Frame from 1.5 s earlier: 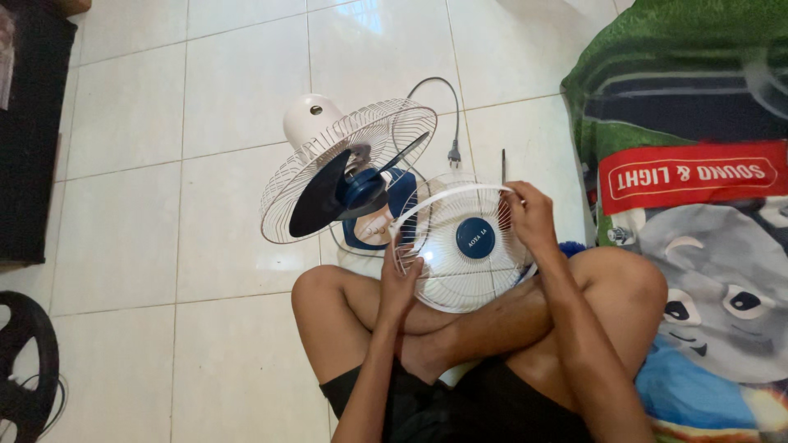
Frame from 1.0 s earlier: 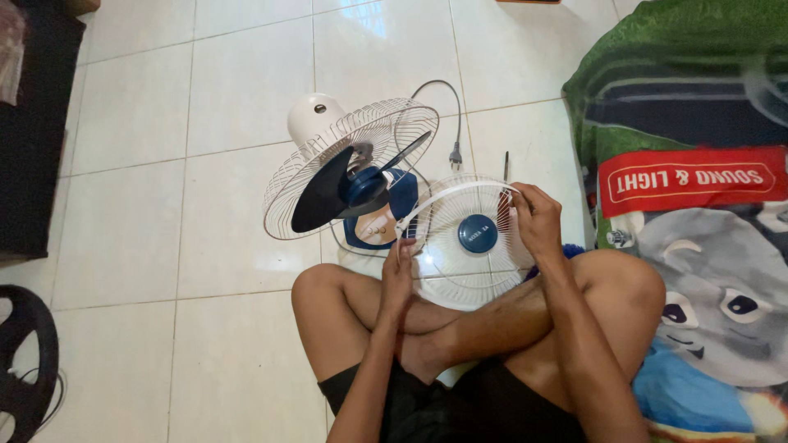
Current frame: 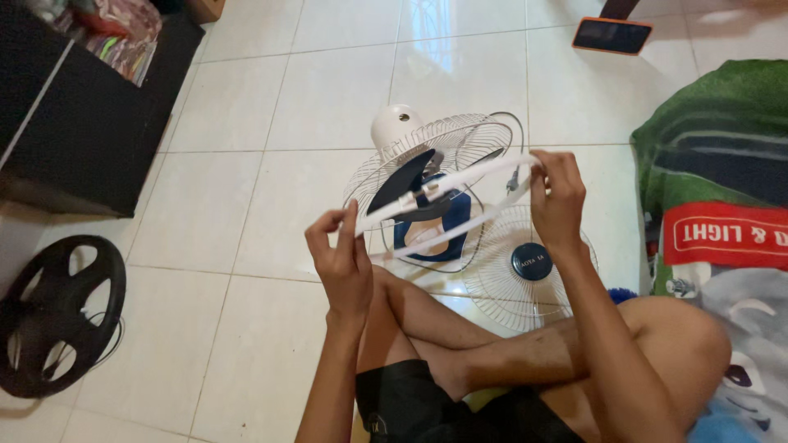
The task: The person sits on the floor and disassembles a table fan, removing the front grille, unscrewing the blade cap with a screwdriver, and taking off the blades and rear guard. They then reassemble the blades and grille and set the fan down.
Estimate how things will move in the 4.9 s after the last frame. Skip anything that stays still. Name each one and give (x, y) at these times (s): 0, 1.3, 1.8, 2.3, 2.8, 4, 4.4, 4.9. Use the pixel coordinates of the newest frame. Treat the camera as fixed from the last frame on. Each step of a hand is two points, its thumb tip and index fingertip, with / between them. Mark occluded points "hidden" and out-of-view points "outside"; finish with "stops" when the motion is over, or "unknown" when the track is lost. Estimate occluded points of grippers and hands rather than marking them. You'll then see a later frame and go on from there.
white plastic fan rim ring: (443, 209) (425, 180) (421, 184) (418, 180) (420, 176) (429, 181) stops
left hand: (354, 232)/(353, 201) (349, 217)/(340, 188) (345, 221)/(337, 192) (344, 213)/(339, 197) (345, 221)/(338, 202) (378, 232)/(374, 225) stops
right hand: (536, 166)/(534, 150) (513, 152)/(510, 143) (511, 151)/(510, 142) (511, 148)/(510, 144) (509, 148)/(506, 144) (486, 179)/(482, 176) (483, 188)/(480, 181) (563, 247)/(573, 237)

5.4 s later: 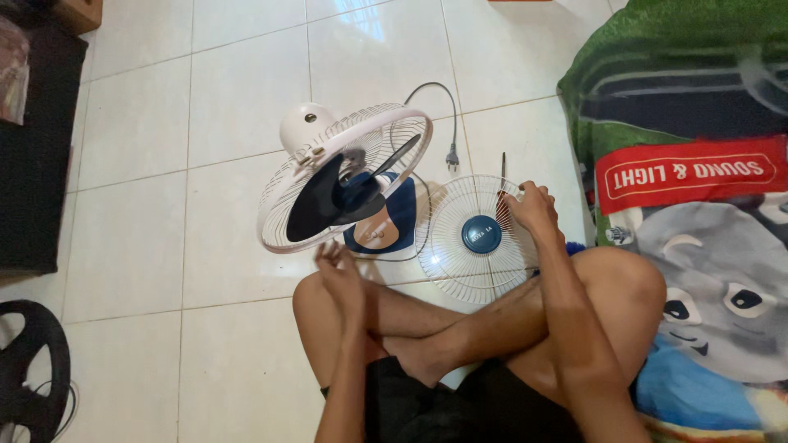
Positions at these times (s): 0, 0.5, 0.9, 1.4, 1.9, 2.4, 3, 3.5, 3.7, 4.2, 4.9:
white front fan grille with blue badge: (481, 236) (481, 235) (479, 238) (478, 243) (427, 253) (483, 245) (498, 222) (504, 234) (505, 234) (508, 227) (494, 211)
phone in orange case: outside outside outside outside outside outside outside outside outside (518, 6) outside
left hand: (343, 250)/(326, 240) (440, 249)/(415, 242) (433, 254)/(415, 245) (409, 263)/(413, 254) (360, 286)/(359, 277) (418, 296)/(440, 297) (423, 242)/(440, 243) (443, 243)/(439, 237) (446, 243)/(437, 235) (447, 249)/(434, 234) (459, 229)/(434, 228)
right hand: (501, 196)/(521, 185) (501, 196)/(528, 190) (499, 188)/(525, 190) (509, 170)/(516, 183) (511, 199)/(484, 189) (548, 166)/(525, 173) (523, 83)/(544, 55) (528, 22)/outside (530, 18)/outside outside (786, 220)/outside

